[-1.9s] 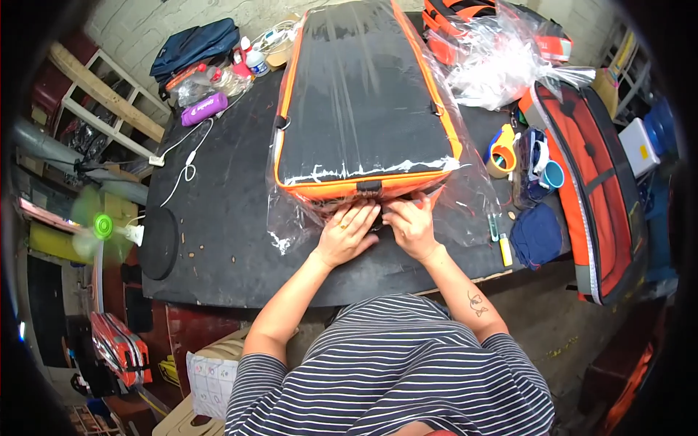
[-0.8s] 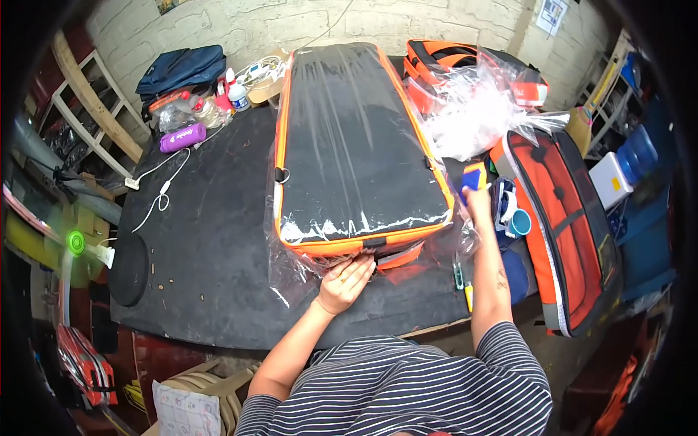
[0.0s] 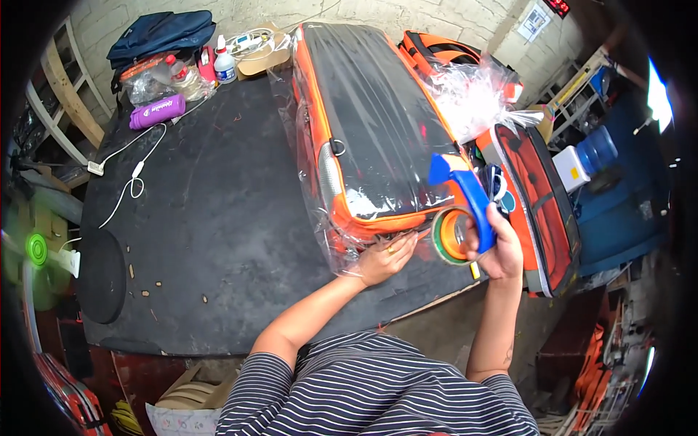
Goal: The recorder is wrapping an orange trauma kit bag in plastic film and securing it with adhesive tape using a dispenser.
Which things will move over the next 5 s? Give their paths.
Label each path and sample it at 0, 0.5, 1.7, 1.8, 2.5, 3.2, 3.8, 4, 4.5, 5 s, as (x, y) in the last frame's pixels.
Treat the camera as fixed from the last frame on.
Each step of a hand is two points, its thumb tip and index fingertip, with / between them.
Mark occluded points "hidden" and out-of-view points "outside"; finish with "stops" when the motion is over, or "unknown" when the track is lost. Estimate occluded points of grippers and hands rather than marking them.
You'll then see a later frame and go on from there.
orange and black trauma bag in clear plastic: (371, 136) (375, 140) (370, 140) (369, 139) (374, 139) (383, 151) (402, 209) (409, 220) (424, 237) (422, 233)
blue and orange tape dispenser: (460, 213) (446, 253) (448, 226) (446, 226) (446, 248) (439, 290) (451, 361) (441, 359) (425, 362) (421, 356)
left hand: (401, 255)/(413, 240) (404, 257)/(415, 241) (406, 258)/(415, 244) (405, 258)/(414, 244) (405, 259)/(415, 246) (404, 269)/(413, 258) (418, 326)/(432, 317) (421, 323)/(434, 314) (416, 319)/(428, 312) (411, 319)/(423, 310)
right hand: (494, 204)/(472, 216) (465, 251)/(450, 265) (462, 206)/(453, 229) (463, 209)/(451, 232) (463, 257)/(447, 261) (448, 309)/(437, 301) (459, 379)/(452, 372) (446, 378)/(443, 370) (434, 378)/(428, 374) (429, 370)/(425, 364)

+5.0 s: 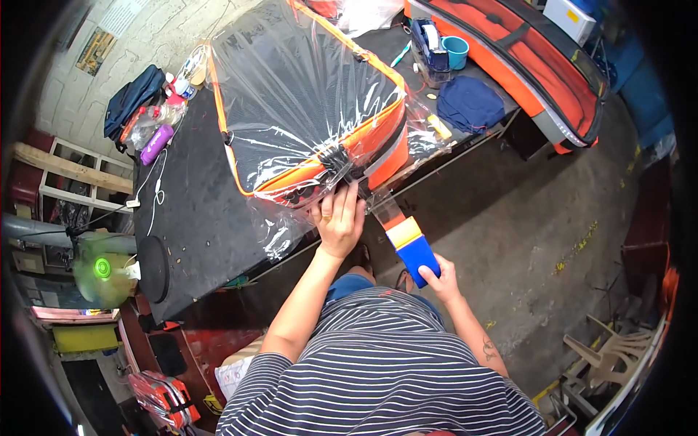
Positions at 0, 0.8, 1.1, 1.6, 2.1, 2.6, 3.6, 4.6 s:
orange and black trauma bag in clear plastic: (308, 111) (307, 110) (306, 115) (306, 119) (310, 117) (298, 101) (281, 41) (235, 12)
blue and orange tape dispenser: (413, 252) (437, 277) (445, 279) (427, 269) (437, 268) (417, 246) (367, 120) (409, 206)
left hand: (359, 202)/(357, 185) (337, 218)/(325, 198) (351, 230)/(354, 211) (364, 237)/(369, 203) (363, 224)/(366, 208) (335, 192)/(343, 183) (339, 142)/(311, 114) (250, 28)/(246, 28)
right hand: (419, 266)/(420, 261) (453, 293)/(444, 284) (460, 297)/(451, 288) (440, 283)/(433, 276) (452, 284)/(445, 278) (430, 259)/(425, 259) (432, 135)/(403, 144) (464, 252)/(431, 223)

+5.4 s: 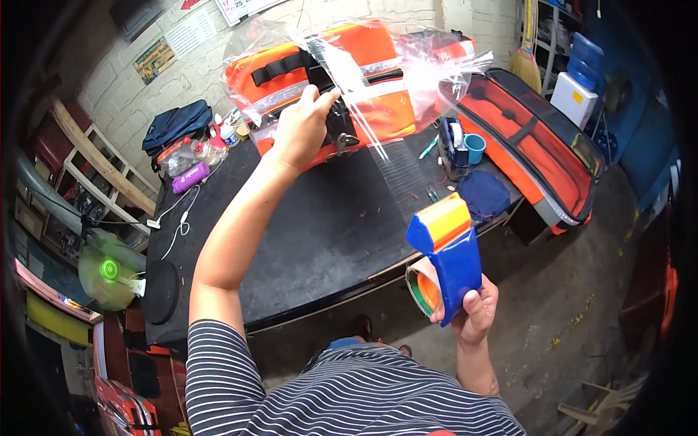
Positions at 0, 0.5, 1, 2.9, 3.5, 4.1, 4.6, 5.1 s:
orange and black trauma bag in clear plastic: (325, 93) (314, 96) (318, 108) (317, 135) (313, 161) stops
blue and orange tape dispenser: (445, 259) (394, 271) (378, 228) (396, 199) stops
left hand: (318, 112)/(335, 93) (299, 93)/(310, 88) (305, 130)/(334, 109) (312, 168)/(323, 141) (254, 282)/(240, 282) (253, 258)/(248, 252) (235, 275)/(235, 273) (224, 272)/(226, 269)
right hand: (472, 294)/(448, 277) (405, 295)/(401, 288) (384, 239)/(386, 243) (357, 239)/(354, 232) (334, 254)/(329, 247) (310, 241)/(301, 239) (315, 269)/(301, 269) (286, 275)/(262, 252)

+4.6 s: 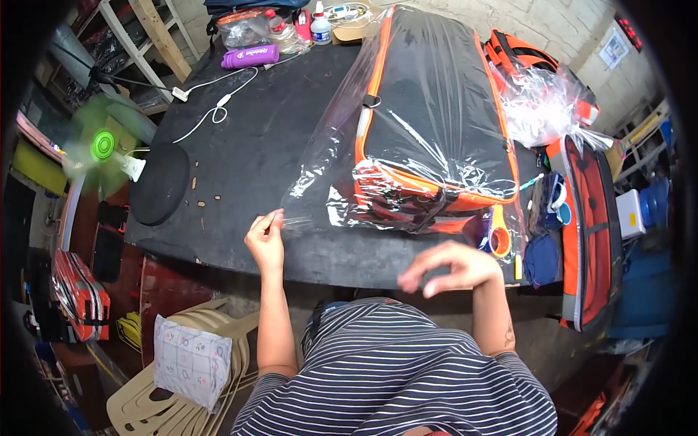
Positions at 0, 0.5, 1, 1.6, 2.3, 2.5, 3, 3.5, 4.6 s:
orange and black trauma bag in clear plastic: (434, 129) (434, 129) (423, 116) (424, 121) (424, 123) (420, 120) (418, 119) (419, 121) (432, 115)
blue and orange tape dispenser: (496, 233) (496, 233) (496, 233) (496, 233) (496, 233) (496, 233) (496, 233) (487, 221) (385, 198)
left hand: (280, 214)/(279, 211) (264, 202)/(267, 198) (379, 210)/(377, 205) (413, 224)/(400, 192) (442, 205)/(396, 192) (440, 221)/(406, 195) (426, 200)/(394, 194) (426, 200)/(389, 194) (441, 204)/(413, 195)
right hand: (428, 296)/(403, 280) (374, 271)/(353, 226) (373, 207)/(370, 197) (494, 252)/(504, 237) (456, 238)/(456, 238) (444, 212)/(431, 203) (453, 263)/(441, 242) (475, 230)/(493, 233) (380, 223)/(382, 218)

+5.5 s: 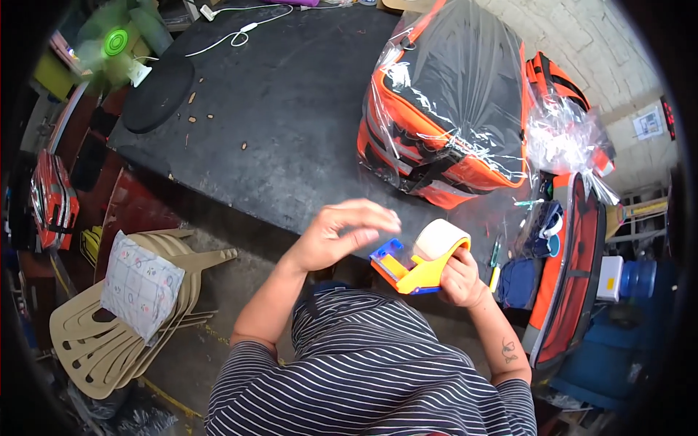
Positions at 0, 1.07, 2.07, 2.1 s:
blue and orange tape dispenser: (421, 259) (365, 217) (377, 204) (376, 201)
left hand: (378, 237)/(393, 229) (336, 182)/(339, 184) (343, 170)/(348, 165) (342, 166)/(347, 162)
right hand: (436, 277)/(439, 273) (367, 258)/(383, 242) (382, 249)/(405, 239) (379, 247)/(402, 240)

